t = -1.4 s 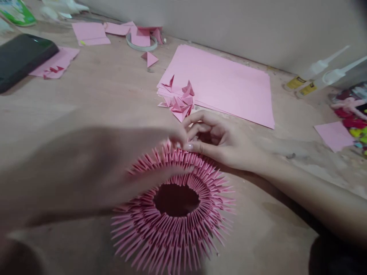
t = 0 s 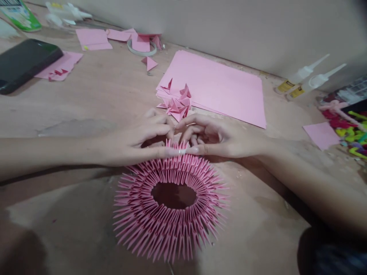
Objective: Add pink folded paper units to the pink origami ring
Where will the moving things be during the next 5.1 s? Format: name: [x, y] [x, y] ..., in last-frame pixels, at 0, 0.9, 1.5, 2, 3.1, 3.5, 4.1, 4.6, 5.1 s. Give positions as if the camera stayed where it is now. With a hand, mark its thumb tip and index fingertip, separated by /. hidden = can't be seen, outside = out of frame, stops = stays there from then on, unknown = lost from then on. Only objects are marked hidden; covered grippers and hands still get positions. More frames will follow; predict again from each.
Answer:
folded pink paper unit: hidden [186, 106] [179, 109] [181, 119] [191, 119] [186, 117] [190, 109] [191, 122] [196, 137]
left hand: [185, 147]/[169, 148] [189, 98]/[171, 128] [182, 106]/[174, 110] [186, 124]/[177, 125] [192, 122]/[180, 136] [193, 105]/[175, 128] [193, 95]/[175, 119] [197, 112]/[176, 125] [190, 165]/[186, 145]
right hand: [182, 157]/[176, 132] [192, 111]/[196, 100] [178, 117]/[181, 113] [183, 122]/[180, 116] [191, 99]/[189, 120] [182, 108]/[195, 120] [185, 97]/[194, 106] [188, 124]/[187, 108] [187, 142]/[196, 133]

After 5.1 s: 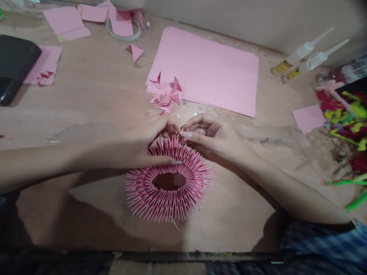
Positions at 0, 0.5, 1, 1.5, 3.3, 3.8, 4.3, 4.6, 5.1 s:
folded pink paper unit: [185, 135] [184, 139] [182, 141] [181, 141] [186, 133] [185, 112] [195, 113] [193, 117] [192, 118]
left hand: [181, 158]/[178, 140] [176, 159]/[182, 155] [176, 158]/[183, 154] [177, 158]/[179, 150] unknown
right hand: [177, 142]/[186, 130] [174, 145]/[182, 132] [172, 145]/[177, 131] [170, 143]/[183, 135] [172, 130]/[186, 120] [171, 104]/[183, 103] [189, 96]/[191, 117] [185, 104]/[193, 116] [186, 104]/[190, 117]

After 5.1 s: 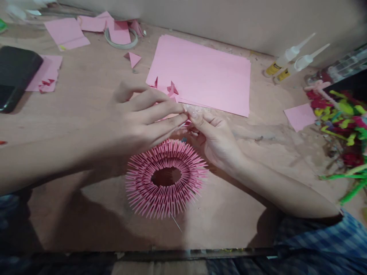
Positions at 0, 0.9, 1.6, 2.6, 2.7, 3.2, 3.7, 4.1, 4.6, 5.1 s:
folded pink paper unit: [188, 120] [186, 121] [187, 121] [186, 122] [186, 121] [185, 117] [174, 131] [173, 133] [173, 137] [172, 136]
left hand: [167, 127]/[186, 117] [167, 129]/[178, 122] [164, 127]/[186, 119] [161, 130]/[181, 122] [158, 130]/[180, 122] unknown
right hand: [181, 106]/[186, 119] [175, 107]/[186, 122] [179, 109]/[187, 118] [177, 111]/[182, 118] [178, 111]/[183, 119] [174, 109]/[183, 118] [161, 129]/[173, 126] [159, 132]/[170, 129] [158, 136]/[170, 132] [156, 134]/[170, 132]

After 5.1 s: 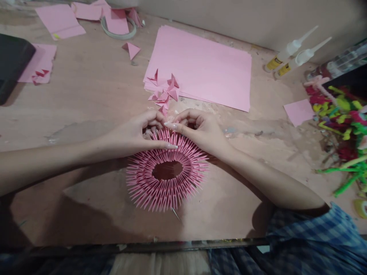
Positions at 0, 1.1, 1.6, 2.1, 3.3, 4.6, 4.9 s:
pink origami ring: [167, 170] [167, 170] [167, 171] [167, 170] [167, 171] [168, 181] [168, 181]
folded pink paper unit: hidden hidden hidden hidden hidden [166, 109] [170, 117]
left hand: [176, 146]/[165, 128] [177, 144]/[168, 131] [177, 145]/[168, 137] [176, 146]/[166, 139] [176, 145]/[170, 124] [167, 114]/[158, 113] [169, 110]/[162, 118]
right hand: [158, 127]/[171, 126] [167, 140]/[176, 130] [169, 144]/[173, 125] [169, 138]/[174, 129] [171, 145]/[172, 127] [176, 108]/[180, 113] [166, 126]/[173, 120]

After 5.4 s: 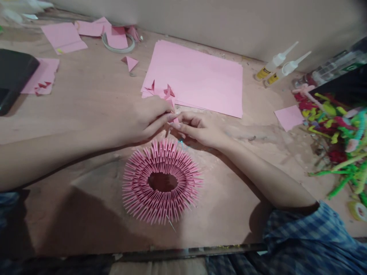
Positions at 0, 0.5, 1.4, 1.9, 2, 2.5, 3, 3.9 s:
pink origami ring: [163, 182] [163, 182] [163, 182] [163, 182] [163, 182] [164, 188] stops
folded pink paper unit: [175, 122] [180, 117] [179, 116] [176, 119] [176, 120] [181, 142] [178, 146] [175, 148]
left hand: [173, 116]/[169, 123] [168, 127]/[175, 119] [177, 122]/[173, 123] [172, 118]/[166, 127] [169, 120]/[167, 128] [164, 167]/[173, 150] [161, 172]/[176, 160] [160, 171]/[171, 157]
right hand: [164, 124]/[176, 132] [172, 115]/[183, 126] [173, 105]/[183, 115] [168, 115]/[176, 111] [171, 112]/[175, 111] [171, 141]/[181, 135] [168, 145]/[178, 141] [165, 147]/[177, 142]

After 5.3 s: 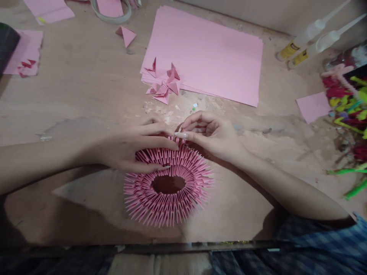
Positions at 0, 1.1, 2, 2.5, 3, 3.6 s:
left hand: [163, 162]/[178, 154] [171, 171]/[185, 161] [168, 168]/[185, 153] [170, 169]/[184, 153] [170, 169]/[182, 154] [171, 172]/[181, 156]
right hand: [170, 138]/[181, 130] [166, 148]/[177, 133] [169, 142]/[175, 131] [167, 141]/[173, 130] [168, 144]/[174, 136] [170, 142]/[176, 135]

